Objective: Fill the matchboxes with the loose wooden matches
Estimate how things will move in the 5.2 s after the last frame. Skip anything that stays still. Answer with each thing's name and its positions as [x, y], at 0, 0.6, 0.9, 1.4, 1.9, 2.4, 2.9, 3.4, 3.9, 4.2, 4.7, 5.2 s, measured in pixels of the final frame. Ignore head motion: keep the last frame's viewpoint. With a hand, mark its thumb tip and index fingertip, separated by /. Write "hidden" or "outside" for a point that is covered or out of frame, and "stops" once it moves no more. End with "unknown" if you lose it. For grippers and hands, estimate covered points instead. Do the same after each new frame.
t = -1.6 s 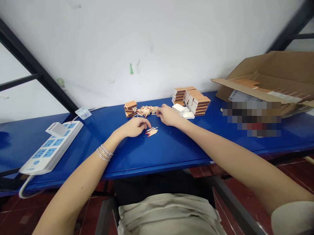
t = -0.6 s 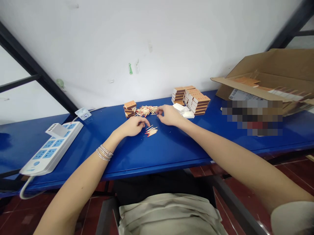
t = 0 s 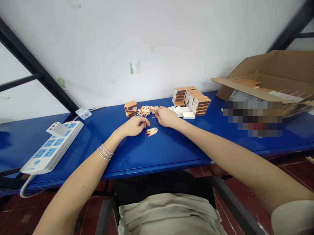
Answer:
red-tipped wooden match: hidden hidden [152, 116] [150, 123] [151, 125] hidden hidden hidden hidden hidden hidden hidden
red-tipped wooden match: hidden hidden hidden hidden hidden [146, 114] [152, 111] [150, 124] hidden hidden hidden hidden
red-tipped wooden match: hidden hidden hidden hidden hidden hidden hidden [145, 112] [150, 113] [152, 120] [153, 127] hidden
red-tipped wooden match: hidden hidden hidden hidden hidden hidden hidden hidden hidden hidden [146, 111] [151, 118]
left hand: [144, 126]/[150, 127] [139, 122]/[144, 122] [139, 122]/[144, 122] [139, 122]/[144, 122] [148, 115]/[146, 113] [145, 115]/[145, 115] [151, 114]/[150, 116] [147, 111]/[145, 113] [151, 115]/[149, 116] [150, 114]/[149, 116] [149, 110]/[147, 112] [146, 108]/[146, 112]
right hand: [157, 116]/[156, 117] [154, 119]/[153, 116] [154, 118]/[151, 118] [150, 124]/[149, 124] [155, 125]/[150, 123] [155, 126]/[151, 128] [154, 112]/[154, 111] [151, 121]/[152, 123] [153, 118]/[151, 113] [153, 118]/[153, 118] [154, 128]/[156, 128] [153, 120]/[154, 121]

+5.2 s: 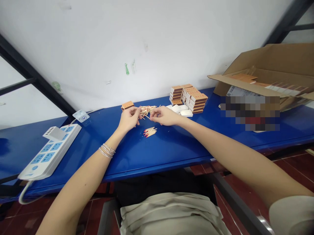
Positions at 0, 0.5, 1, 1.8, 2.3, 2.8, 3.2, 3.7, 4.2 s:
red-tipped wooden match: [148, 118] [150, 127] hidden hidden hidden hidden hidden hidden hidden
red-tipped wooden match: hidden [143, 115] [149, 114] [151, 127] hidden hidden hidden hidden hidden
red-tipped wooden match: hidden hidden hidden [145, 113] [150, 116] [149, 125] [149, 125] hidden hidden
left hand: [142, 109]/[143, 112] [142, 117]/[142, 118] [147, 117]/[148, 118] [144, 114]/[145, 115] [143, 116]/[144, 115] [145, 117]/[144, 118] [148, 118]/[148, 119] [148, 122]/[150, 122] [143, 120]/[145, 119]
right hand: [151, 120]/[151, 121] [153, 126]/[152, 127] [152, 118]/[152, 117] [154, 123]/[153, 122] [153, 120]/[153, 121] [153, 121]/[151, 118] [154, 118]/[152, 117] [154, 124]/[152, 124] [154, 120]/[151, 117]

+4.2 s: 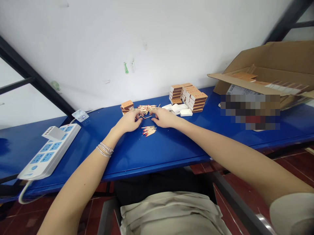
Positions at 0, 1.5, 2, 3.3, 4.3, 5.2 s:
red-tipped wooden match: [148, 117] [147, 114] [149, 125] hidden hidden hidden
left hand: [142, 119]/[145, 118] [145, 118]/[143, 115] [140, 119]/[136, 119] [132, 121]/[131, 122] [135, 116]/[135, 116] [143, 119]/[150, 119]
right hand: [153, 119]/[150, 116] [150, 116]/[149, 117] [151, 124]/[149, 125] [152, 125]/[152, 126] [151, 124]/[151, 124] [151, 122]/[151, 122]

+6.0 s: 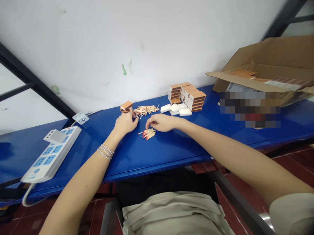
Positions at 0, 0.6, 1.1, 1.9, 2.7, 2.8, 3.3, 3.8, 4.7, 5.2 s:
red-tipped wooden match: hidden [142, 115] [147, 113] [146, 128] [147, 128] [147, 128] [147, 128] hidden hidden hidden
red-tipped wooden match: hidden hidden hidden hidden hidden [140, 114] [147, 114] [148, 127] hidden hidden
red-tipped wooden match: hidden hidden hidden hidden hidden hidden hidden hidden [147, 113] [147, 127]
left hand: [138, 118]/[135, 118] [143, 117]/[143, 119] [147, 116]/[147, 118] [142, 118]/[140, 119] [139, 117]/[138, 119] [142, 114]/[141, 117] [143, 118]/[142, 119] [138, 118]/[136, 120] [147, 115]/[146, 118] [144, 118]/[144, 118]
right hand: [153, 126]/[147, 130] [150, 120]/[148, 121] [147, 114]/[147, 116] [150, 127]/[148, 128] [151, 123]/[150, 123] [149, 121]/[148, 119] [149, 115]/[149, 115] [152, 127]/[149, 129] [147, 113]/[146, 114] [149, 127]/[147, 128]

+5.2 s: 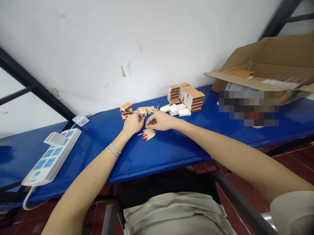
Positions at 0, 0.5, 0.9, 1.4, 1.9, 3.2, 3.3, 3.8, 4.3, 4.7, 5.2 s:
red-tipped wooden match: hidden [146, 115] [145, 118] [148, 129] hidden hidden hidden hidden hidden hidden hidden
red-tipped wooden match: hidden hidden hidden hidden hidden hidden hidden hidden [153, 108] [145, 113] [144, 117]
left hand: [144, 119]/[143, 119] [145, 116]/[144, 119] [140, 122]/[142, 120] [150, 127]/[146, 126] [149, 126]/[146, 127] [144, 125]/[143, 124] [144, 125]/[143, 124] [144, 125]/[143, 124] [144, 125]/[143, 125] [145, 114]/[144, 115] [146, 119]/[145, 121]
right hand: [149, 128]/[146, 129] [147, 116]/[147, 119] [148, 121]/[147, 122] [156, 112]/[157, 113] [150, 111]/[151, 113] [158, 110]/[157, 111] [157, 109]/[157, 110] [157, 109]/[157, 111] [156, 109]/[154, 110] [149, 115]/[145, 113] [148, 121]/[148, 118]

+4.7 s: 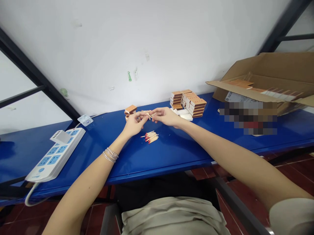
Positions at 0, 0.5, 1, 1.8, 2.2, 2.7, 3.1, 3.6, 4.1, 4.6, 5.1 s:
red-tipped wooden match: hidden hidden [156, 115] [148, 123] [151, 131] hidden hidden hidden hidden hidden hidden
red-tipped wooden match: hidden hidden hidden hidden hidden hidden [155, 115] [148, 131] [149, 129] [149, 129] hidden
red-tipped wooden match: hidden hidden hidden hidden hidden hidden hidden hidden hidden [151, 112] [149, 129]
left hand: [149, 117]/[148, 117] [150, 122]/[149, 124] [149, 128]/[149, 130] [144, 127]/[145, 127] [147, 129]/[148, 128] [148, 129]/[148, 128] [148, 129]/[148, 128] [145, 128]/[146, 127] stops
right hand: [153, 118]/[149, 116] [152, 124]/[152, 121] [158, 115]/[158, 117] [149, 126]/[149, 124] [154, 123]/[152, 123] [156, 114]/[153, 113] [156, 115]/[155, 115] [150, 129]/[151, 129] [156, 115]/[155, 117] [155, 112]/[150, 111] [151, 129]/[151, 129]

